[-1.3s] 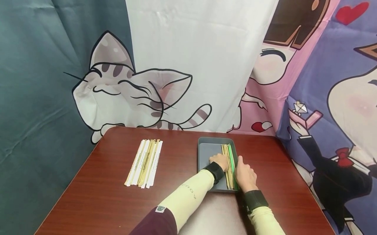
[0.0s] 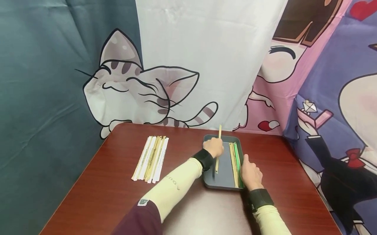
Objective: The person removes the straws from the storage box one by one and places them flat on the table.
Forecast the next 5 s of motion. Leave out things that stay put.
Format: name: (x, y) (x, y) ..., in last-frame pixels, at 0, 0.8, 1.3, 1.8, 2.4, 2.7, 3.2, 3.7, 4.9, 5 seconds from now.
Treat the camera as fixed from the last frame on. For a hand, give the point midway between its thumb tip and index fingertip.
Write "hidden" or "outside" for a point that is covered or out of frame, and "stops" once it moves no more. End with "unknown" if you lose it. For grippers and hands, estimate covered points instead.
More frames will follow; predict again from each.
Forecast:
tan paper-wrapped straw: (219, 149) (179, 143) (169, 152) (165, 157) stops
left hand: (216, 147) (179, 139) (169, 147) (165, 153) (164, 151) (172, 145) (191, 139) (216, 141) (227, 161) (228, 162)

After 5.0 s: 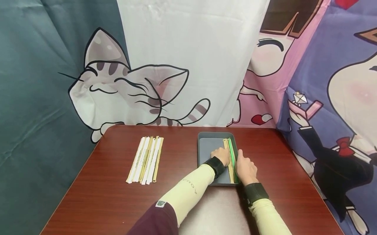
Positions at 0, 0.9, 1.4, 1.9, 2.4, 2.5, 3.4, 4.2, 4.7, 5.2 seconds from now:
tan paper-wrapped straw: (229, 161) (222, 160) (204, 144) (178, 145) (164, 153) (162, 156) stops
left hand: (222, 158) (220, 155) (202, 141) (177, 140) (162, 147) (161, 149) (158, 153) (193, 138) (218, 142) (225, 147)

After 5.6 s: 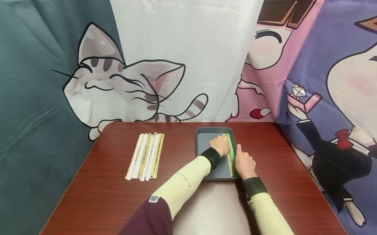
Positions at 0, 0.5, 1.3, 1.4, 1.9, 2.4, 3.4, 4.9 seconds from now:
tan paper-wrapped straw: (229, 157) (228, 155) (226, 155) (226, 155) (213, 144) (195, 148) (160, 156) (161, 155)
left hand: (223, 146) (224, 151) (224, 152) (224, 153) (211, 143) unknown

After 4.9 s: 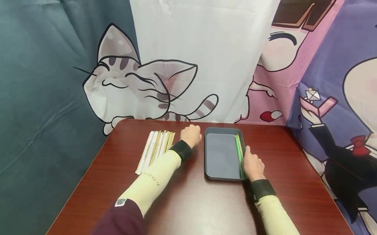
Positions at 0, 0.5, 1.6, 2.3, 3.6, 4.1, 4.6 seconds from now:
tan paper-wrapped straw: (241, 155) (241, 155) (241, 155) (241, 157) (240, 156) (224, 151) (214, 141)
left hand: (194, 134) (220, 141) (236, 152) (236, 153) (234, 155) (221, 149) (211, 138)

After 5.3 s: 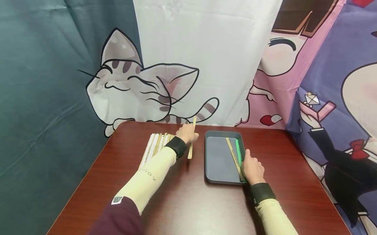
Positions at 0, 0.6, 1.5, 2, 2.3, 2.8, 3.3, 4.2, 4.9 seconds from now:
tan paper-wrapped straw: (192, 138) (177, 146) (170, 154) (173, 152) stops
left hand: (189, 134) (175, 144) (169, 150) (171, 146) (178, 139) (201, 136) (220, 140) (232, 154) (229, 155)

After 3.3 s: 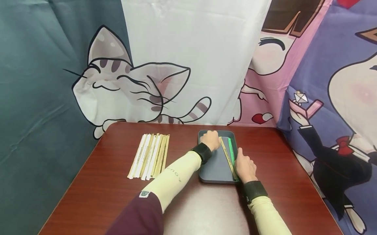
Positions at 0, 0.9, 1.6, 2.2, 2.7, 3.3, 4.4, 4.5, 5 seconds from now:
tan paper-wrapped straw: (228, 158) (228, 157) (225, 157) (215, 144) (194, 136) (174, 138) (167, 156) stops
left hand: (213, 139) (225, 153) (222, 154) (211, 142) (191, 133) (171, 136) (164, 154) stops

